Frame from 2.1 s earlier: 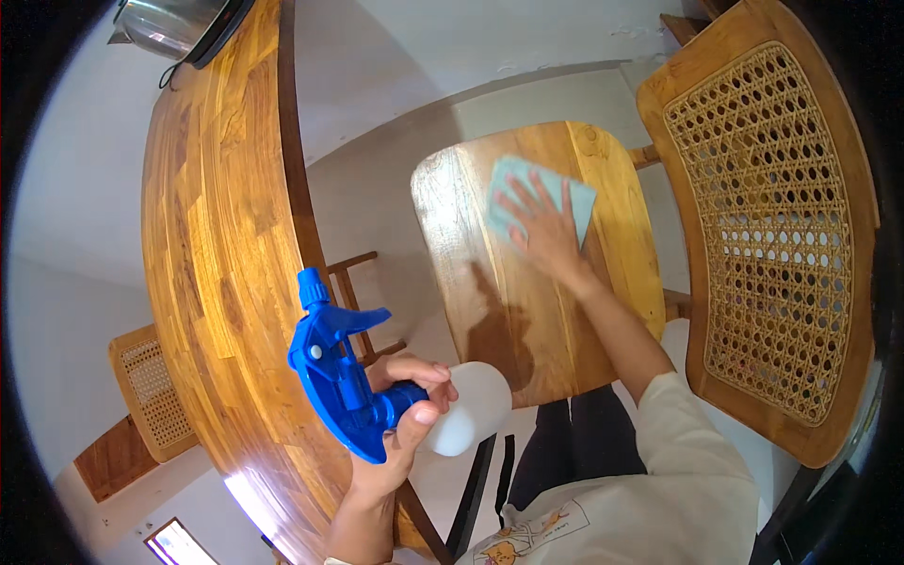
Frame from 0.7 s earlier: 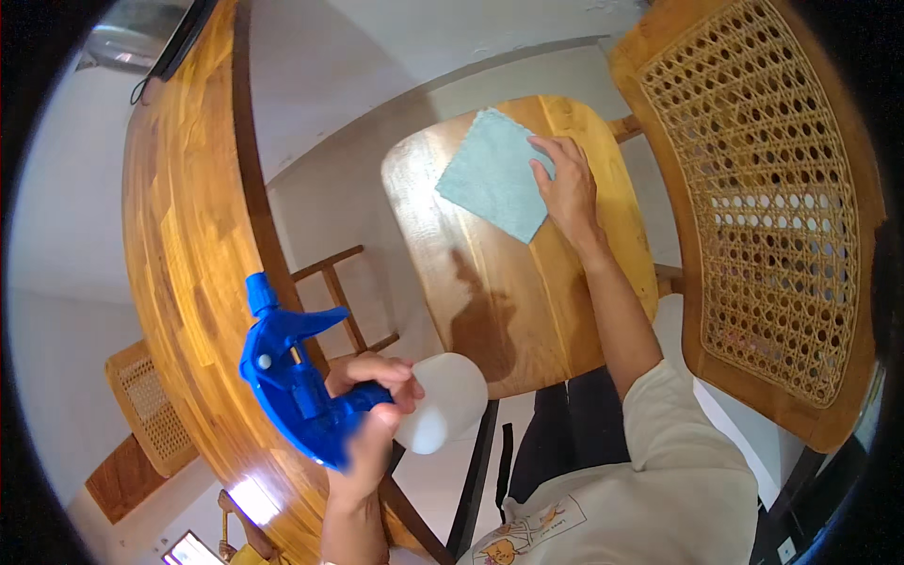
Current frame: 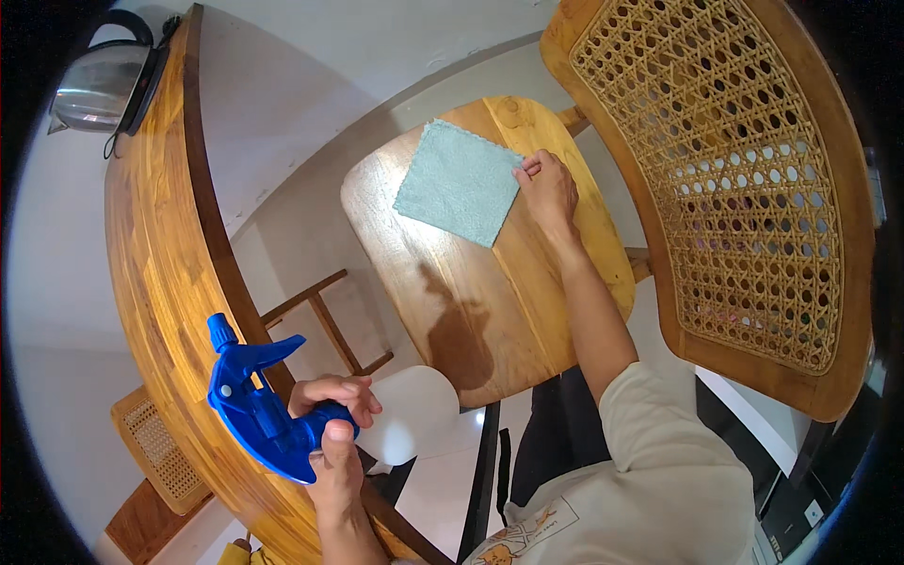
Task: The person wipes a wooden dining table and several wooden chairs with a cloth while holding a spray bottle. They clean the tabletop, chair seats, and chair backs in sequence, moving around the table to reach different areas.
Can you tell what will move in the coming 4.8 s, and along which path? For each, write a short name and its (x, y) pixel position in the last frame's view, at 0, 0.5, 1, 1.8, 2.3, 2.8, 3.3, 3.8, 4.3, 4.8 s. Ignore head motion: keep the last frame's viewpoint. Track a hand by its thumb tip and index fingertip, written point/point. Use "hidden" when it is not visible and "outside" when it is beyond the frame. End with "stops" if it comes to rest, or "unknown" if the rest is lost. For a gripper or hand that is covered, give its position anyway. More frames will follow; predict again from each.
light blue cleaning cloth: (458, 182) (438, 227) (439, 213) (454, 198) (451, 200) (452, 201) (451, 199) (459, 180) (478, 250) (501, 162)
left hand: (342, 430)/(348, 392) (347, 425)/(350, 387) (352, 428)/(350, 388) (353, 427)/(351, 385) (356, 429)/(354, 388) (358, 431)/(357, 392) (360, 430)/(357, 391) (358, 431)/(353, 386) (363, 429)/(358, 383) (364, 422)/(364, 385)
right hand: (519, 174)/(530, 166) (432, 329)/(420, 326) (444, 233)/(446, 225) (510, 183)/(512, 160) (469, 172)/(483, 157) (457, 152)/(456, 138) (453, 186)/(437, 157) (441, 220)/(435, 182) (463, 279)/(443, 239) (470, 168)/(466, 135)

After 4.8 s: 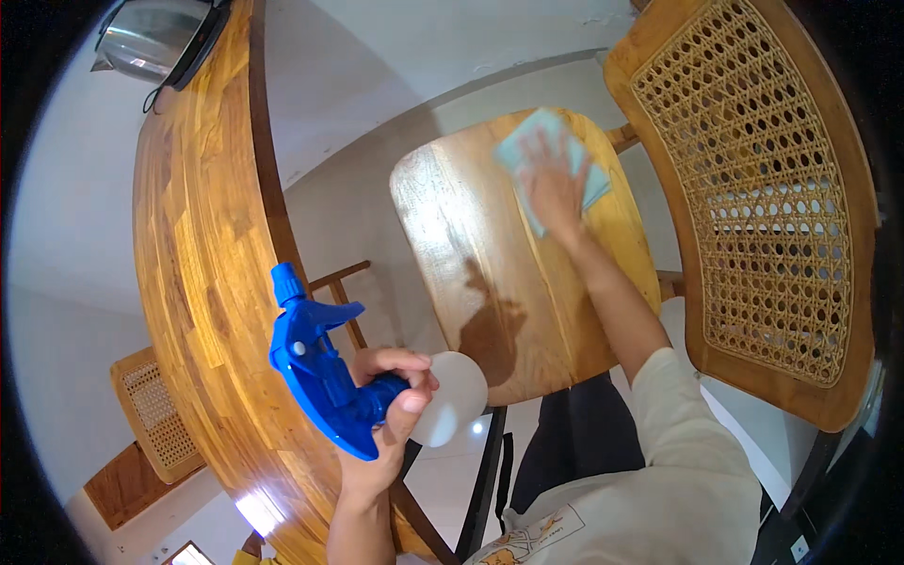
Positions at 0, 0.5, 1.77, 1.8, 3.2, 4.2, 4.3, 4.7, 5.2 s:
light blue cleaning cloth: (551, 169) (568, 150) (538, 357) (537, 362) (601, 341) (440, 150) (476, 130) (619, 203) (624, 220)
white spray bottle with blue trigger: (400, 395) (404, 399) (426, 394) (424, 396) (425, 391) (396, 389) (397, 389) (435, 396) (428, 405)
left hand: (427, 393)/(416, 361) (425, 398)/(411, 360) (400, 344)/(408, 323) (394, 344)/(403, 324) (409, 359)/(410, 310) (404, 390)/(393, 346) (405, 394)/(393, 346) (422, 360)/(420, 324) (430, 374)/(429, 335)
right hand: (521, 172)/(521, 139) (540, 150)/(536, 124) (539, 373)/(523, 354) (527, 394)/(507, 379) (594, 371)/(571, 354) (412, 162)/(416, 149) (445, 137)/(451, 124) (603, 188)/(626, 166) (597, 211)/(615, 183)

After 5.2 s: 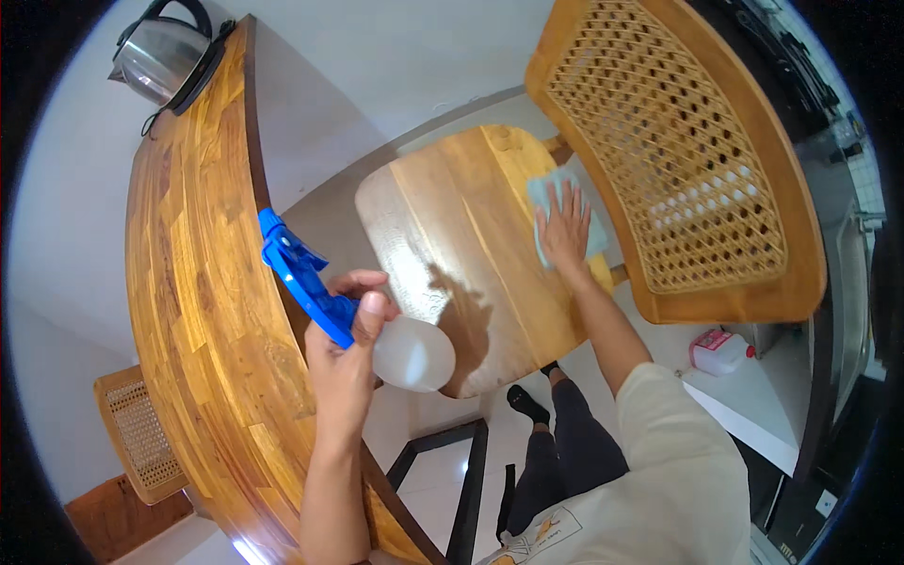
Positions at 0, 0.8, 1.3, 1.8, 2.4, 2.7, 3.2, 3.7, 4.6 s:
light blue cleaning cloth: (565, 216) (395, 235) (484, 270) (500, 279) (411, 257) (398, 210) (496, 238) (552, 200) (438, 290)
white spray bottle with blue trigger: (379, 336) (365, 317) (368, 315) (355, 319) (341, 309) (346, 308) (360, 321) stops
left hand: (376, 295)/(379, 281) (368, 308)/(330, 278) (321, 278)/(321, 245) (296, 280)/(321, 252) (282, 304)/(321, 277) (286, 300)/(324, 271) (293, 283)/(325, 255) (301, 277)/(325, 249) (303, 284)/(321, 254)
right hand: (540, 212)/(553, 185) (372, 270)/(358, 244) (458, 299)/(449, 266) (473, 312)/(463, 282) (395, 285)/(374, 265) (378, 240)/(360, 217) (464, 263)/(460, 230) (525, 196)/(535, 170) (421, 320)/(410, 291)

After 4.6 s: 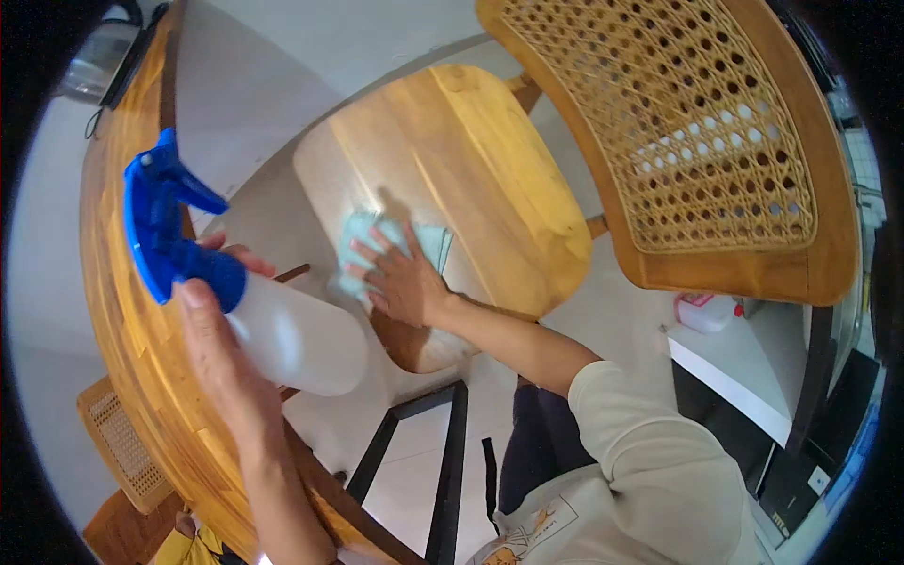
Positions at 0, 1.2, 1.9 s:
light blue cleaning cloth: (391, 254) (431, 332) (403, 140)
white spray bottle with blue trigger: (261, 311) (284, 316) (267, 294)
left hand: (182, 280)/(219, 236) (204, 266)/(241, 221) (220, 272)/(245, 233)
right hand: (374, 289)/(360, 258) (433, 378)/(398, 360) (365, 173)/(369, 126)

